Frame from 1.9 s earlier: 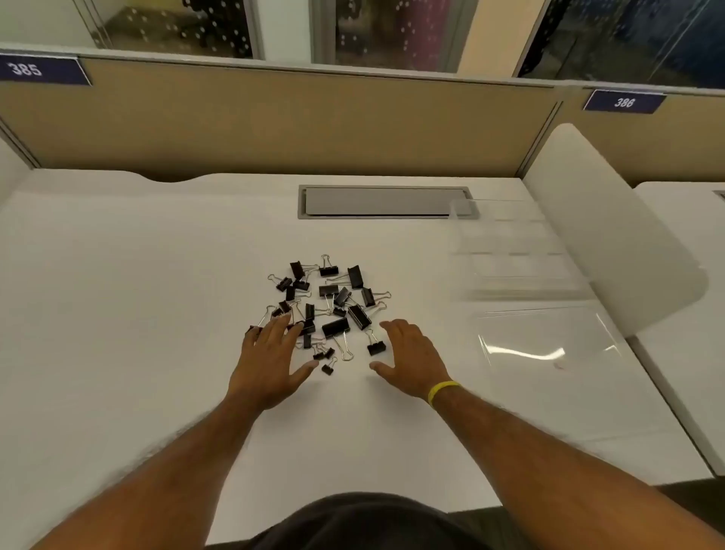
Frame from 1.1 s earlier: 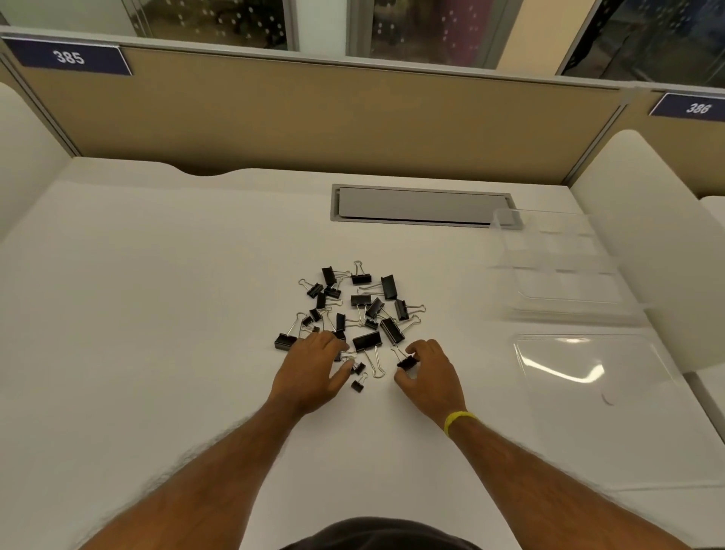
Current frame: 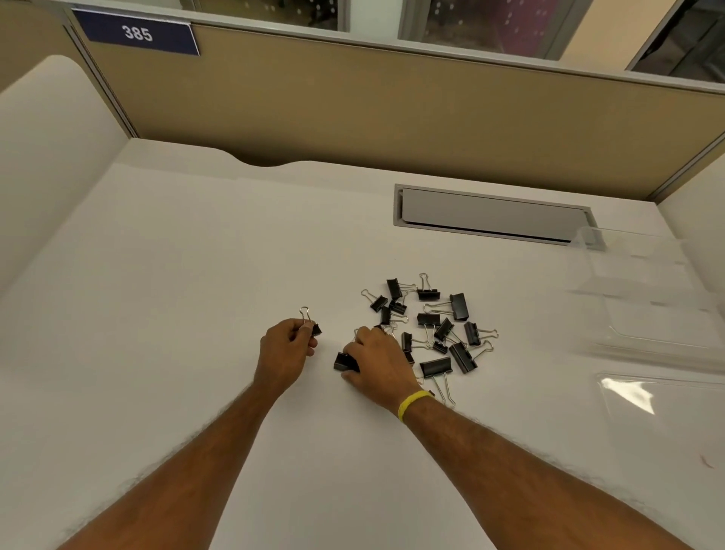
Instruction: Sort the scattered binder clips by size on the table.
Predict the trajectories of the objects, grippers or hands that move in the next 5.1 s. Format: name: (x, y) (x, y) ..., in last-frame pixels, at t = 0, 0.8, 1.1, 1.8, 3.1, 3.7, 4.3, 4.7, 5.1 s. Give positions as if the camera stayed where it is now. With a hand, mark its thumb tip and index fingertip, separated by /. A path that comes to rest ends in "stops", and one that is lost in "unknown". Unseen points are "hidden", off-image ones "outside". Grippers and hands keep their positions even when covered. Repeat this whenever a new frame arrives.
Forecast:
large black binder clip: (346, 362) (340, 309) (349, 259) (351, 246) stops
small black binder clip: (313, 329) (306, 298) (317, 281) (315, 293) hidden (296, 322) stops
medium black binder clip: (393, 288) (393, 288) hidden hidden (391, 285) (371, 291) (370, 285) (394, 273) (408, 249)
left hand: (305, 323)/(315, 328) (297, 288)/(308, 292) (309, 271)/(313, 274) (307, 285)/(308, 289) (339, 285)/(335, 282) (349, 288)/(351, 287) (364, 282)/(370, 275) (390, 275)/(390, 264) (406, 248)/(402, 244)
right hand: (342, 367)/(345, 348) (330, 310)/(341, 301) (340, 261)/(351, 256) (358, 265)/(359, 251) (389, 289)/(398, 289) (369, 298)/(384, 281) (367, 291)/(364, 273) (395, 284)/(397, 267) (457, 264)/(444, 257)

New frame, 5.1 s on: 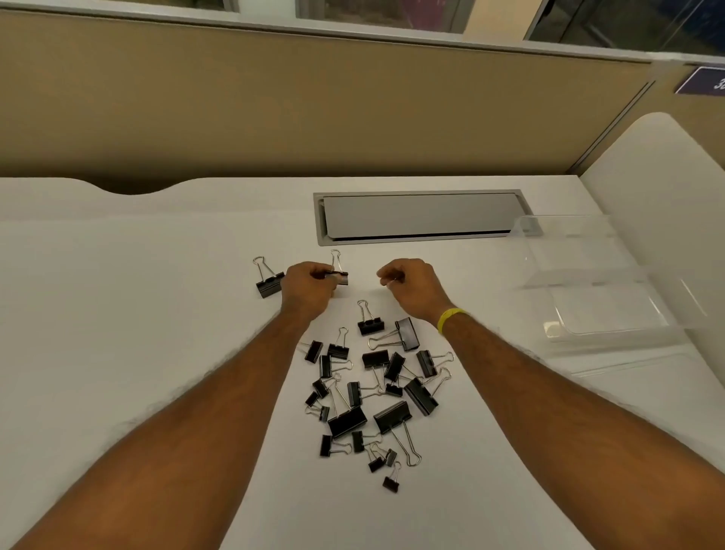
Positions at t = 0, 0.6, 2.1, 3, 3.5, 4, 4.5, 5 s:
medium black binder clip: (339, 277) (359, 274) stops
medium black binder clip: (370, 325) (368, 322) (385, 268) stops
medium black binder clip: (375, 359) (375, 359) (375, 363) (397, 328) (394, 305) (388, 287) (381, 273) (386, 279)
small black binder clip: (338, 352) (338, 352) (343, 352) (368, 325) (375, 311) (344, 291) (340, 296) (324, 314)
left hand: (336, 276)/(331, 271) (355, 263)/(339, 262) (355, 354)/(337, 334) (369, 336)/(365, 316) (373, 311)/(371, 302) (340, 287)/(335, 284) (332, 291)/(329, 289) (312, 314)/(312, 308)
right hand: (398, 284)/(382, 278) (359, 327)/(378, 311) (370, 375)/(373, 351) (399, 323)/(398, 319) (386, 304)/(394, 301) (385, 283)/(387, 276) (384, 263)/(397, 265) (357, 316)/(355, 313)

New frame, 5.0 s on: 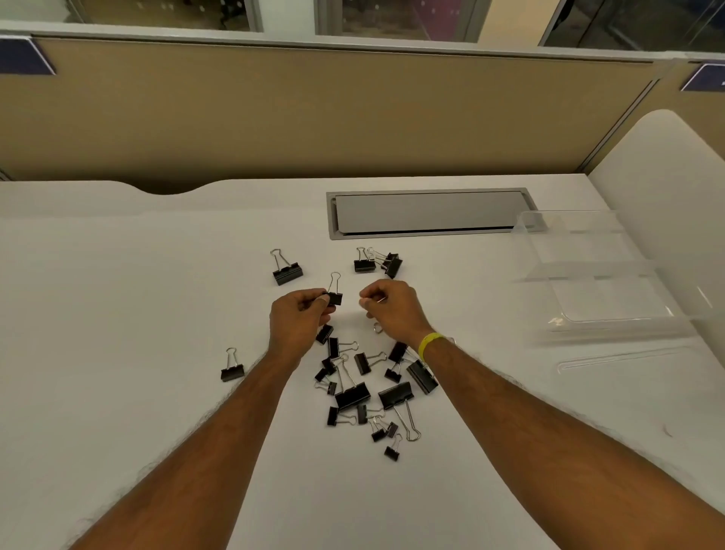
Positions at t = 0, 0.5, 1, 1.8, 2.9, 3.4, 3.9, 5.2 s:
small black binder clip: (333, 298) (264, 324) (210, 354) (208, 380) (202, 386) (202, 386) (202, 386) (208, 382)
small black binder clip: (324, 333) (323, 334) (277, 347) (254, 370) stops
small black binder clip: (333, 347) hidden hidden hidden (309, 373) (285, 387) (282, 390) (211, 373)
small black binder clip: (362, 363) (362, 363) (362, 363) (362, 363) (362, 363) (362, 363) (360, 357) (245, 359)
left hand: (322, 297)/(322, 292) (250, 327)/(252, 321) (198, 355)/(202, 351) (193, 370)/(193, 375) (295, 366)/(309, 372) (276, 393)/(277, 377) (270, 395)/(270, 378) (221, 389)/(213, 357)
right hand: (363, 300)/(361, 298) (314, 343)/(329, 325) (263, 352)/(277, 342) (276, 356)/(285, 342) (298, 379)/(293, 362) (387, 365)/(376, 347) (357, 369)/(353, 346) (256, 382)/(244, 355)

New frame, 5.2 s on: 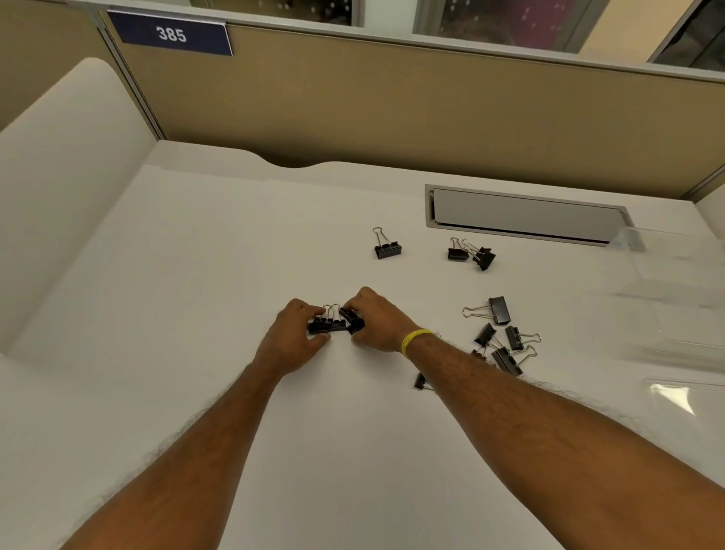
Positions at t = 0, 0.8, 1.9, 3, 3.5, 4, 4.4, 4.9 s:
small black binder clip: (423, 337) (423, 337) (423, 337) hidden (385, 355) (339, 380) (341, 377) (340, 385)
tiny black binder clip: (413, 343) (413, 343) (413, 343) (399, 325) (346, 376) (327, 399) stops
tiny black binder clip: (422, 355) (422, 355) (422, 355) (411, 339) (372, 363) (334, 389) stops
left hand: (327, 336)/(322, 309) (372, 358)/(357, 315) (425, 356)/(411, 333) (391, 329)/(388, 335) (332, 379)/(335, 383) (312, 402)/(318, 390) (328, 409)/(323, 374) (330, 408)/(328, 381)
right hand: (356, 337)/(346, 313) (421, 346)/(418, 308) (427, 342)/(417, 318) (411, 347)/(418, 333) (376, 373)/(376, 362) (334, 407)/(326, 374) (343, 410)/(343, 360) (351, 420)/(347, 381)

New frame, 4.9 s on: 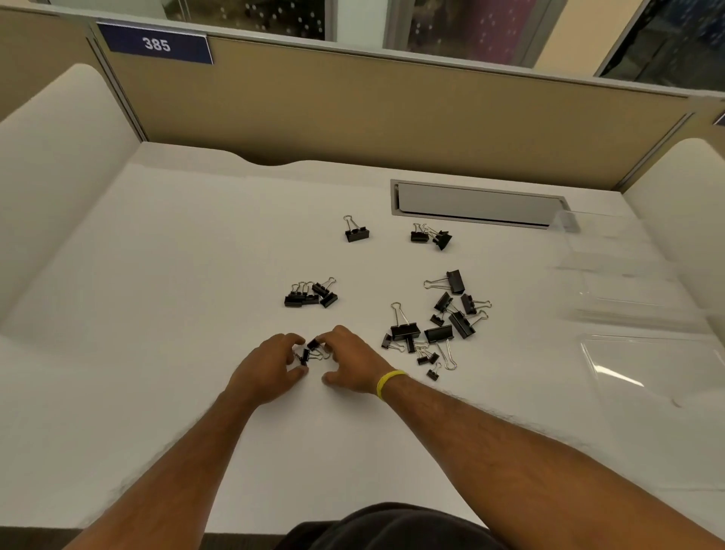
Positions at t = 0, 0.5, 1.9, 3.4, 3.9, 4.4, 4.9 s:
tiny black binder clip: (304, 359) (299, 362) (312, 388) (322, 401) stops
tiny black binder clip: (307, 353) (306, 355) (321, 387) (332, 396) stops
tiny black binder clip: (432, 374) (432, 374) (432, 374) (418, 390) (405, 383) (372, 360) (325, 370)
tiny black binder clip: (433, 358) (433, 358) (433, 358) (434, 357) (426, 356) (422, 360) (394, 388)
tiny black binder clip: (423, 361) (423, 361) (423, 361) (423, 361) (414, 359) (413, 359) (371, 395)
left hand: (306, 366)/(304, 343) (301, 364)/(296, 347) (314, 389)/(315, 384) (435, 391)/(423, 374) (412, 381)/(409, 380) (387, 365)/(380, 355) (336, 375)/(332, 362)
right hand: (325, 374)/(321, 343) (327, 351)/(333, 347) (324, 388)/(323, 382) (433, 361)/(437, 353) (428, 358)/(427, 356) (413, 363)/(424, 357) (392, 392)/(385, 379)

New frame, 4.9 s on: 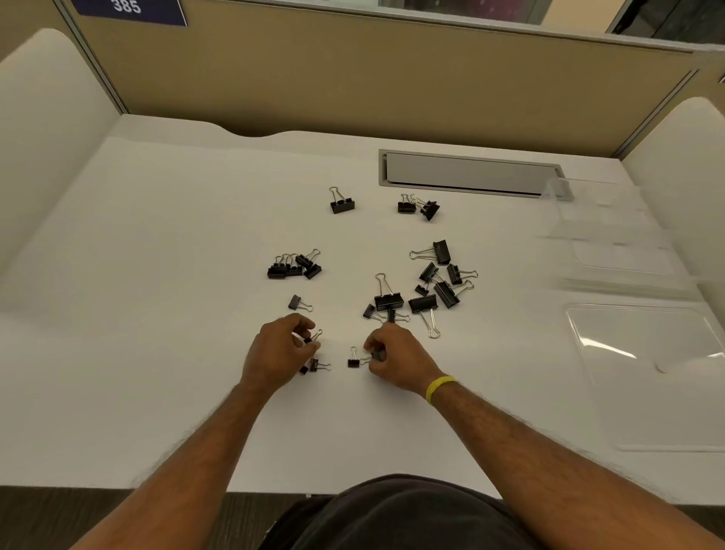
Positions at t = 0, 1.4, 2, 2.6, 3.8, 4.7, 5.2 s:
large black binder clip: (389, 302) (386, 300) (387, 280) (368, 259) (324, 202) stops
large black binder clip: (442, 252) (442, 252) (442, 252) (443, 250) (352, 190) stops
tiny black binder clip: (307, 339) hidden hidden hidden hidden (298, 371) hidden
tiny black binder clip: (376, 356) (317, 373) (317, 373) (317, 373) (317, 373) (317, 373) hidden
tiny black binder clip: (353, 363) (328, 379) stops
left hand: (318, 344)/(313, 331) (328, 339)/(328, 325) (379, 269)/(382, 275) (366, 257)/(367, 249) (321, 194)/(315, 190) (380, 259)/(370, 228) (409, 298)/(404, 266)
right hand: (374, 359)/(367, 348) (371, 300)/(398, 286) (374, 287)/(386, 272) (453, 259)/(436, 241) (348, 199)/(353, 184) (428, 258)/(434, 237) (444, 297)/(456, 288)

